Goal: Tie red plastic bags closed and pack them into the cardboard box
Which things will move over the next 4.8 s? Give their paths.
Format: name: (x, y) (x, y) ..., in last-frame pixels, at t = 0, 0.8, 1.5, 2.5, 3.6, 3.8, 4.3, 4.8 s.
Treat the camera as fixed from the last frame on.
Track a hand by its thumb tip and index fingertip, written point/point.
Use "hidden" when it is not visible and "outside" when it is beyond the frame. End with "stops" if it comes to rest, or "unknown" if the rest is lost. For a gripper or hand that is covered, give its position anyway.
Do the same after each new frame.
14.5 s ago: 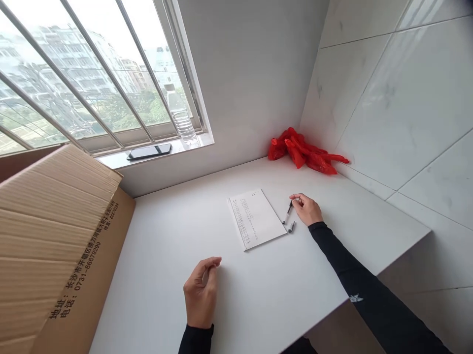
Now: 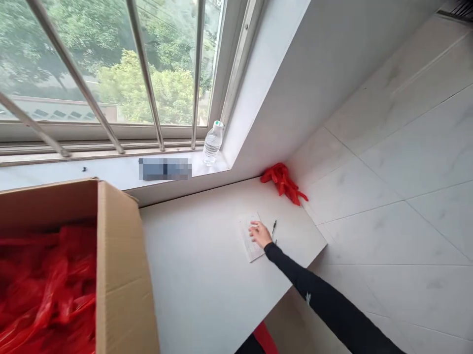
red plastic bag: (281, 179) (259, 190) (243, 276) (250, 291) (251, 295) (252, 294) (251, 284) (243, 279)
right hand: (247, 224)/(247, 224) (274, 189)/(269, 192) (243, 260)/(240, 260) (249, 268)/(246, 268) (250, 270)/(243, 262) (250, 270)/(247, 264) (253, 263)/(250, 258) (247, 269)/(241, 252)

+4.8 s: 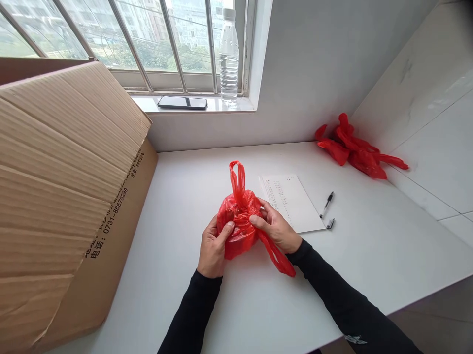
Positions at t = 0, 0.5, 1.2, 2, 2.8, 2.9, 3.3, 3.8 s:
red plastic bag: (239, 223) (244, 224) (246, 224) (253, 216) (237, 219) (237, 220) (233, 211) (228, 211)
left hand: (235, 221)/(235, 210) (246, 228)/(237, 211) (239, 221)/(242, 217) (244, 221)/(247, 215) (230, 217)/(233, 210) (227, 216)/(233, 210) (241, 223)/(230, 204) (240, 224)/(227, 203)
right hand: (253, 216)/(250, 196) (249, 223)/(249, 198) (253, 218)/(256, 194) (259, 214)/(265, 188) (250, 227)/(257, 191) (250, 225)/(255, 192) (250, 224)/(253, 194) (252, 221)/(255, 195)

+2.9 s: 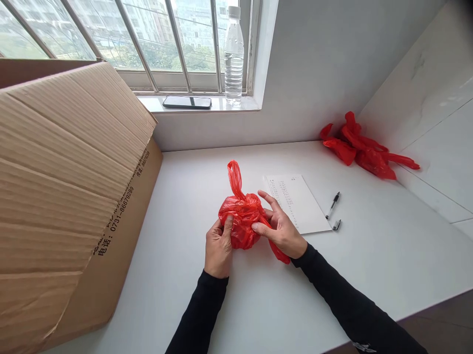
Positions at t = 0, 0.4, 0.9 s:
red plastic bag: (242, 219) (237, 210) (233, 210)
left hand: (232, 215)/(237, 209) (245, 222)/(235, 203) (244, 224)/(231, 202)

